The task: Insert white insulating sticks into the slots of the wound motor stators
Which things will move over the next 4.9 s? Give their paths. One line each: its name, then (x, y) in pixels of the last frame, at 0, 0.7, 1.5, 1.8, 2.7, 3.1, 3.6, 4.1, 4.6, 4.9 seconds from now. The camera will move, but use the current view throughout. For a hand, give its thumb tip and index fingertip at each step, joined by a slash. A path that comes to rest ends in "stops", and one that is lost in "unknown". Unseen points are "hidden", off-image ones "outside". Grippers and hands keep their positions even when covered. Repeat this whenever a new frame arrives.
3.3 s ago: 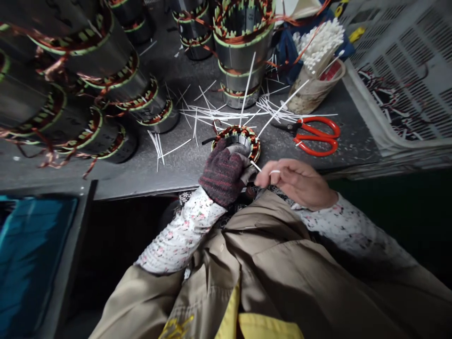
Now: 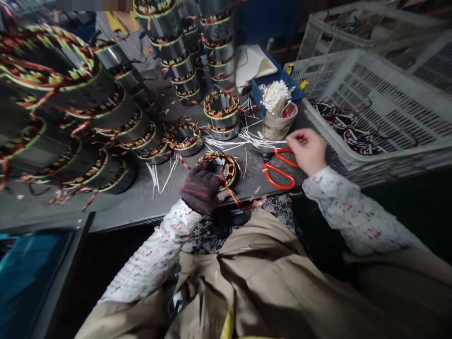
white insulating stick: hidden hidden (237, 187) (237, 180) (233, 186) (236, 187) (236, 168) (258, 160) (251, 150) (243, 138)
white insulating stick: hidden hidden hidden hidden hidden hidden hidden hidden (276, 109) (259, 175)
left hand: (233, 191)/(220, 188) (240, 186)/(229, 171) (238, 189)/(225, 163) (231, 183)/(229, 171) (231, 187)/(235, 179) (233, 187)/(222, 164) (242, 191)/(237, 171) (221, 191)/(225, 184) (237, 191)/(231, 187) (238, 187)/(230, 185)

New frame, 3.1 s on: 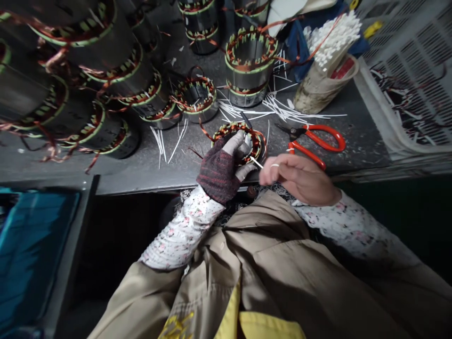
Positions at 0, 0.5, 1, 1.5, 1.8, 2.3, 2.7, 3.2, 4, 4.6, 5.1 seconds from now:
copper-wound motor stator: (239, 148) (248, 148) (249, 145) (248, 147) (240, 146) (241, 145) (240, 143) (241, 144) (240, 146) (247, 148) (253, 147)
white insulating stick: (261, 166) (264, 141) (289, 135) (284, 120) (277, 102) (277, 102) (280, 100) (283, 100) (281, 100) (301, 89) (292, 97)
white insulating stick: hidden hidden hidden (327, 64) (290, 154) (261, 159) (258, 160) (265, 158) (270, 163) (261, 122) (255, 117)
left hand: (252, 165)/(243, 135) (263, 171)/(265, 146) (236, 168)/(241, 161) (257, 171)/(250, 165) (258, 166)/(248, 162) (259, 164)/(250, 129) (256, 158)/(257, 151) (257, 159)/(256, 154) (256, 159)/(257, 153) (272, 167)/(268, 163) (244, 165)/(249, 159)
right hand: (286, 166)/(283, 184) (256, 152)/(259, 154) (255, 168)/(258, 168) (316, 70)/(323, 74) (301, 157)/(291, 158) (271, 165)/(268, 173) (264, 157)/(263, 168) (294, 159)/(297, 177) (270, 160)/(280, 175) (267, 99)/(264, 124) (263, 165)/(253, 163)

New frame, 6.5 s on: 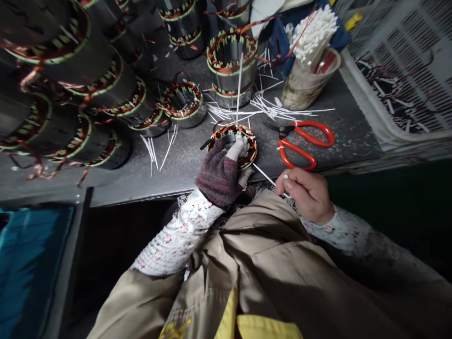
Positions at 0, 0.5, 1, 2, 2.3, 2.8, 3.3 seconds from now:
red-handled scissors: (299, 140) (299, 140) (299, 140) (299, 140) (298, 142) (279, 155) (292, 173)
white insulating stick: (239, 90) (240, 88) (239, 89) (251, 92) (255, 87) (245, 101) (238, 134)
white insulating stick: (268, 179) (255, 164) (252, 165) (249, 137) (270, 154) hidden hidden
left hand: (250, 170)/(247, 142) (244, 165)/(241, 138) (249, 166)/(250, 162) (252, 173)/(242, 173) (258, 177)/(246, 158) (246, 181)/(235, 164) (247, 182)/(239, 164)
right hand: (284, 181)/(283, 196) (252, 159)/(254, 168) (252, 162)/(258, 171) (252, 126)/(257, 144) (307, 151)/(294, 128) (271, 151)/(266, 136) (282, 170)/(271, 158)

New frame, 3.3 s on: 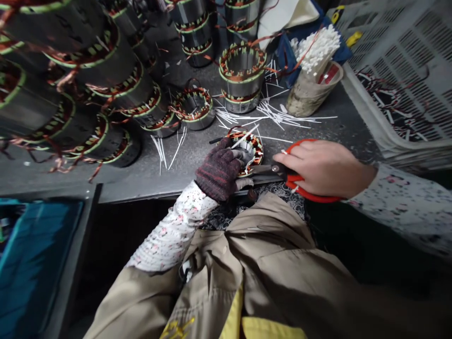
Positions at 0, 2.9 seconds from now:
red-handled scissors: (297, 175) (300, 135)
copper-wound motor stator: (242, 153) (217, 134)
left hand: (253, 183)/(245, 166) (197, 129)/(207, 125)
right hand: (287, 173)/(276, 161) (230, 138)/(234, 144)

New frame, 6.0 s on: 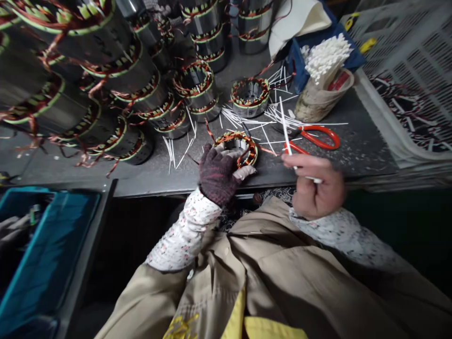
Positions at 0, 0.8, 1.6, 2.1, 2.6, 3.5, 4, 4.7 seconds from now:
copper-wound motor stator: (235, 154) (238, 150) (239, 150) (238, 150) (247, 154) (250, 154) (239, 152) hidden
white insulating stick: (285, 127) (266, 176) (258, 164) (264, 158) (263, 138) (288, 151) (276, 112) hidden
white insulating stick: hidden hidden hidden hidden hidden (323, 85) (293, 153) (258, 164)
left hand: (254, 169)/(244, 155) (259, 169)/(248, 138) (255, 162)/(258, 157) (256, 166)/(246, 136) (264, 172)/(252, 139) (243, 177)/(242, 171) (256, 171)/(249, 166) unknown
right hand: (291, 181)/(285, 177) (279, 185)/(275, 195) (259, 161)/(262, 171) (277, 162)/(272, 176) (265, 138)/(260, 150) (315, 89)/(324, 91) (296, 158)/(289, 161) (262, 165)/(260, 172)

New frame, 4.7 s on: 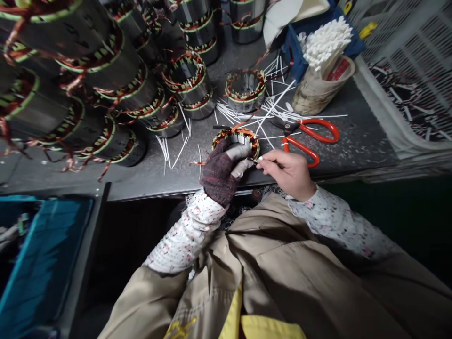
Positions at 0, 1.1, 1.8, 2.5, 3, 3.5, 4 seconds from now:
copper-wound motor stator: hidden (233, 151) (243, 151) (249, 149) (238, 149) stops
white insulating stick: hidden (273, 106) (298, 91) (285, 97) (247, 90) stops
white insulating stick: (256, 162) (251, 166) (251, 130) hidden hidden hidden hidden
white insulating stick: hidden hidden hidden hidden (330, 75) (271, 176) (271, 174)
right hand: (260, 163)/(258, 170) (255, 166)/(262, 181) (257, 113)/(257, 134) (312, 98)/(312, 103) (330, 88)/(322, 87) (286, 178)/(284, 195) (289, 170)/(287, 191)

